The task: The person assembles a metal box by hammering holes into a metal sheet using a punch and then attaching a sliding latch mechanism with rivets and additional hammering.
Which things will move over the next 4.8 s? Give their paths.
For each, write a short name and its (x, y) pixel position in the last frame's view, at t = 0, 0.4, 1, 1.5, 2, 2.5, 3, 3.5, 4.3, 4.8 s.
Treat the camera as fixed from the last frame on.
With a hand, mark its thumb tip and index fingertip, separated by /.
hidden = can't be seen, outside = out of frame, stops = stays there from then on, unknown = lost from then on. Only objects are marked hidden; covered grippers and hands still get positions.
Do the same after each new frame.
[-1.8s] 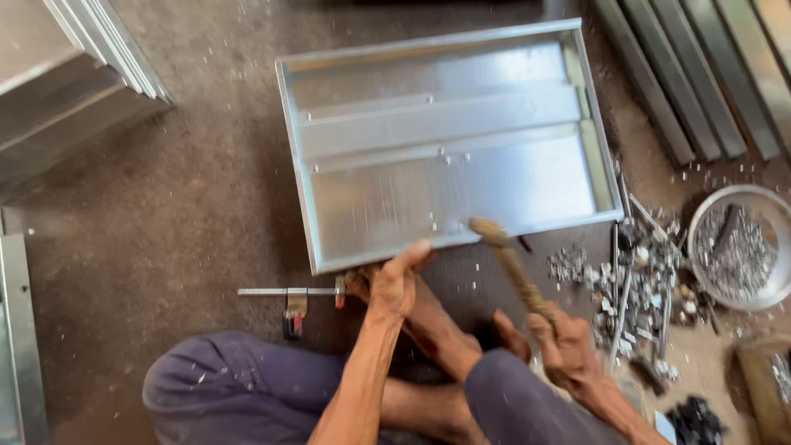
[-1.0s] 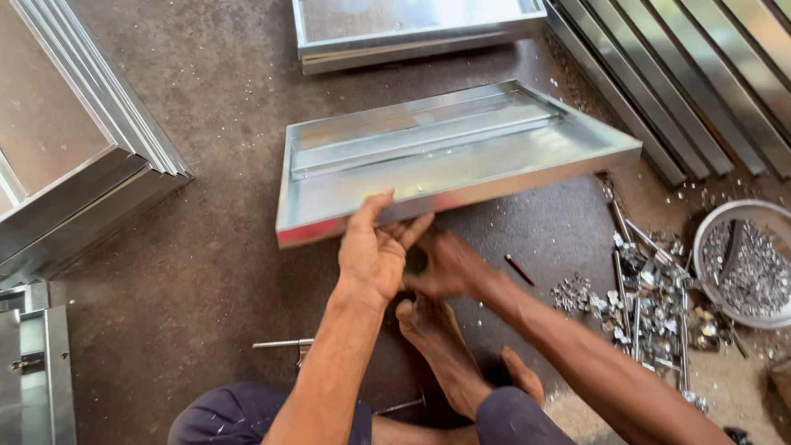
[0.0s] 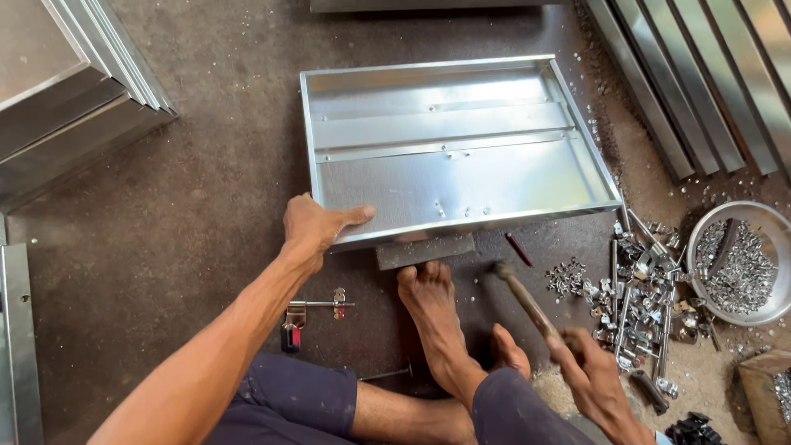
shallow sheet-metal door panel: (451, 148) (444, 139) (442, 140) (454, 134) (567, 2) (450, 177) (417, 204) stops
wooden-handled hammer: (534, 314) (503, 269) (494, 267) (547, 298) (498, 275) (529, 306) (561, 338) stops
sliding bolt latch: (297, 309) (297, 309) (297, 309) (297, 309) (297, 309) (297, 309) (301, 284) (317, 237) (375, 179) (372, 178)
left hand: (368, 215)/(343, 208) (370, 216)/(339, 204) (371, 217)/(337, 206) (377, 223)/(339, 218) (379, 117)/(358, 115) (332, 261)/(323, 278) (316, 282)/(321, 267) (307, 252)/(302, 245) (426, 187)/(428, 182) (392, 192)/(389, 186)
right hand: (552, 342)/(556, 335) (529, 320)/(525, 323) (528, 305)/(525, 318) (560, 342)/(562, 350) (496, 307)/(500, 284) (529, 289)/(507, 281) (610, 305)/(605, 329) (597, 267)/(596, 265) (586, 224)/(592, 226) (404, 164)/(407, 168)

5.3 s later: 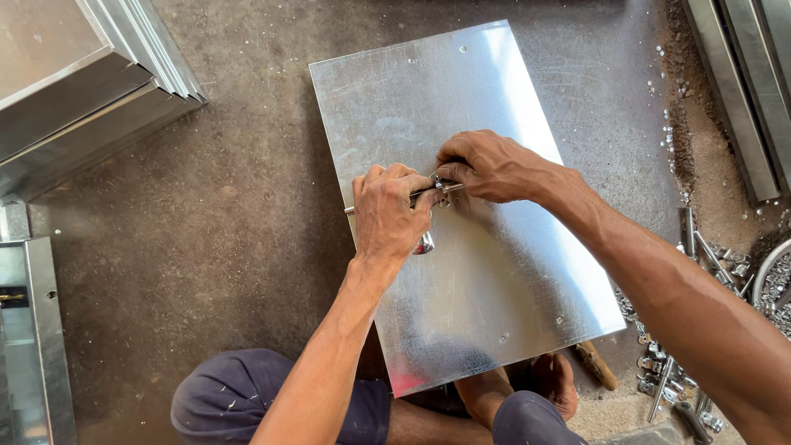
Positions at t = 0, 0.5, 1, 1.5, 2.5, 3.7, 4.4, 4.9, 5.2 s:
shallow sheet-metal door panel: (462, 213) (462, 213) (462, 213) (462, 213) (448, 218) (661, 180) (410, 215) (319, 129) (336, 138)
grey metal anvil block: hidden hidden hidden hidden hidden hidden hidden (436, 252) (439, 198)
sliding bolt latch: (423, 195) (419, 193) (425, 196) (415, 206) (391, 222) hidden (531, 329) (389, 214) (404, 230)
left hand: (436, 194)/(433, 187) (436, 190)/(432, 185) (439, 191)/(433, 183) (439, 193)/(441, 185) (379, 244)/(344, 217) (745, 413)/(780, 366) (392, 251)/(413, 237) (286, 168)/(318, 136) (304, 165)/(332, 140)
right hand: (441, 173)/(447, 173) (448, 173)/(448, 176) (437, 176)/(438, 164) (461, 192)/(452, 192) (445, 201)/(441, 179) (606, 236)/(572, 207) (528, 263)/(482, 240) (437, 278)/(452, 196) (423, 200)/(452, 182)

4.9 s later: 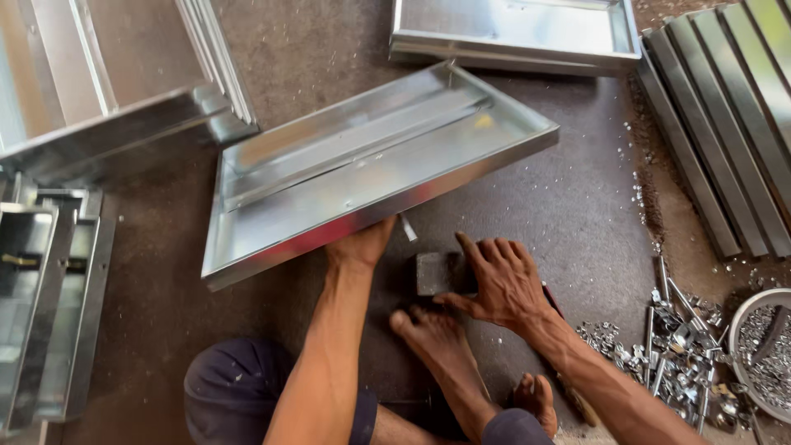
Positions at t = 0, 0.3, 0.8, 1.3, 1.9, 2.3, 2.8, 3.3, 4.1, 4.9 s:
shallow sheet-metal door panel: (365, 167) (376, 175) (408, 190) (424, 212) (424, 203) (425, 196) (425, 198) (429, 210) (459, 201) (471, 191)
wooden-handled hammer: (571, 393) (571, 393) (571, 393) (571, 389) (572, 385) (516, 272) (509, 244) (499, 271) (552, 238) (548, 228)
grey metal anvil block: (442, 273) (451, 238) hidden hidden hidden hidden hidden hidden hidden hidden
sliding bolt latch: (407, 227) (413, 243) (437, 288) (453, 318) (452, 311) (460, 304) (462, 307) (460, 316) (478, 313) (488, 299)
left hand: (334, 193)/(362, 173) (348, 193)/(372, 176) (374, 236)/(397, 223) (385, 246)/(403, 237) (388, 236)/(404, 228) (390, 239)/(406, 231) (393, 240)/(407, 232) (396, 242)/(409, 235) (424, 258)/(436, 254) (457, 293)/(491, 237)
right hand: (442, 300)/(463, 233) (440, 236)/(467, 227) (530, 237)/(530, 229) (539, 277)/(539, 272) (585, 414)/(584, 413) (530, 346)/(536, 328) (517, 300)/(518, 327) (533, 329)/(529, 341) (532, 288)/(552, 282) (527, 294)/(551, 275)

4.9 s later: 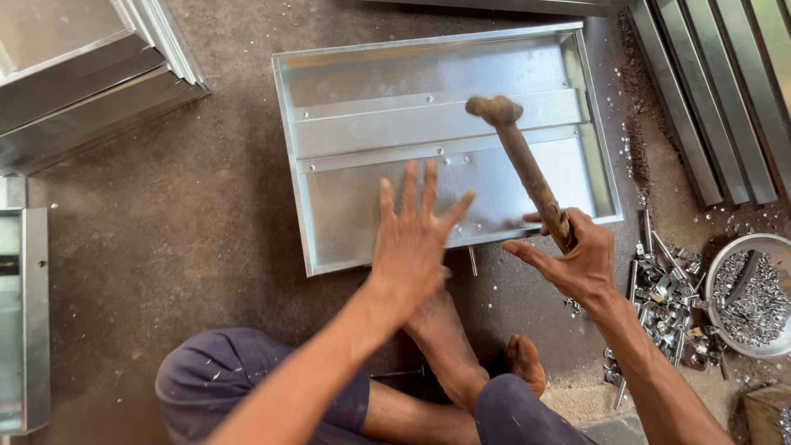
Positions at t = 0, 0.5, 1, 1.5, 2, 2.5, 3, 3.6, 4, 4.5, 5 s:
shallow sheet-metal door panel: (445, 148) (467, 144) (481, 150) (558, 94) outside outside outside outside outside stops
shallow sheet-metal door panel: (52, 32) (52, 32) (52, 32) (52, 32) (52, 32) (52, 32) (52, 32) (52, 32) (52, 32) outside (363, 137)
wooden-handled hammer: (531, 179) (493, 202) (578, 198) (535, 309) (490, 257) (485, 252) stops
sliding bolt latch: (472, 261) (472, 261) (472, 261) (492, 218) outside hidden hidden hidden hidden hidden hidden
left hand: (443, 259)/(472, 196) (413, 238)/(470, 189) (410, 239)/(469, 187) (431, 179)/(464, 149) outside outside outside outside outside outside (258, 124)/(278, 129)
right hand: (514, 250)/(537, 227) (514, 255)/(524, 288) (574, 264)/(550, 284) (547, 342)/(546, 346) (517, 309)/(529, 294) (555, 304)/(557, 298) (554, 298)/(553, 292) (551, 286)/(552, 280) (528, 250)/(532, 241) (334, 124)/(339, 64) (397, 241)/(406, 218)

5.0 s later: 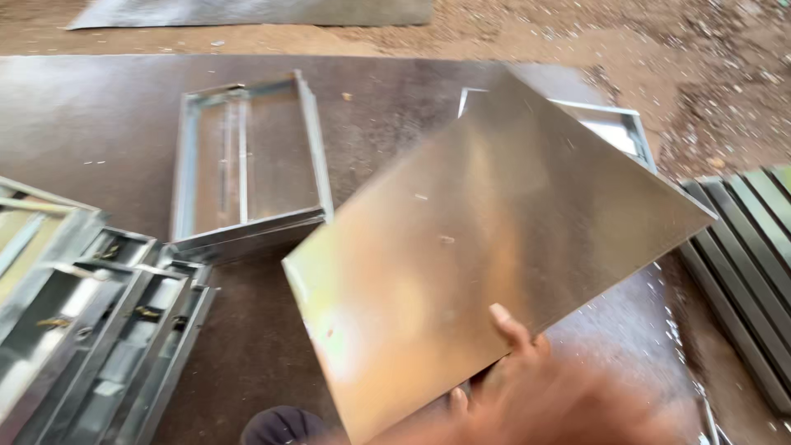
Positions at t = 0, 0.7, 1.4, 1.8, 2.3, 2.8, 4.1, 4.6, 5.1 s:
shallow sheet-metal door panel: (476, 247) (526, 241) (505, 300) (477, 288) stops
wooden-handled hammer: (554, 384) (554, 384) (554, 384) (554, 384) (554, 384) (554, 384) outside outside outside
grey metal anvil block: (494, 272) (479, 281) hidden hidden hidden hidden hidden hidden hidden
left hand: (409, 229)/(414, 235) (420, 240)/(435, 246) (412, 367)/(410, 361) (460, 376)/(455, 379) outside outside (620, 433)/(629, 430) (629, 437)/(630, 426) outside/(647, 436)
right hand: (485, 331)/(494, 314) (473, 315)/(481, 266) (608, 386)/(610, 384) outside/(698, 440) outside outside outside outside outside

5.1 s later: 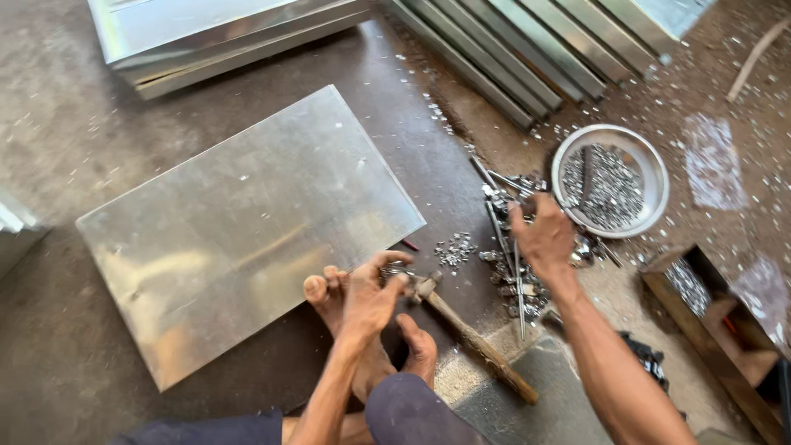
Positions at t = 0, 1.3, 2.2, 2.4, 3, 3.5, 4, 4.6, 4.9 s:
sliding bolt latch: hidden (261, 224) (299, 221) (271, 300) (267, 330) (265, 265) (231, 241) (210, 277) (232, 263)
small metal guide bracket: hidden (188, 210) (188, 210) (203, 212) (239, 257) (260, 282) (222, 247) (205, 288) (239, 281)
small metal guide bracket: (395, 271) (196, 243) (261, 241) (258, 321) (263, 349) (272, 239) (239, 216) (220, 251) (225, 240)
small metal latch staple: hidden (218, 235) (218, 235) (218, 235) (218, 235) (211, 242) (219, 282) hidden hidden
left hand: (405, 275)/(410, 257) (191, 256)/(195, 249) (180, 234)/(179, 221) (182, 211)/(187, 202) (214, 263)/(225, 255) (227, 255)/(213, 232) (234, 284)/(229, 269) (209, 309)/(213, 296) (201, 340)/(191, 326)
right hand: (511, 203)/(526, 203) (259, 261)/(260, 258) (321, 244)/(306, 246) (294, 281)/(295, 300) (284, 312)/(299, 335) (290, 266)/(283, 279) (252, 257)/(242, 248) (235, 293)/(226, 287) (254, 259)/(250, 254)

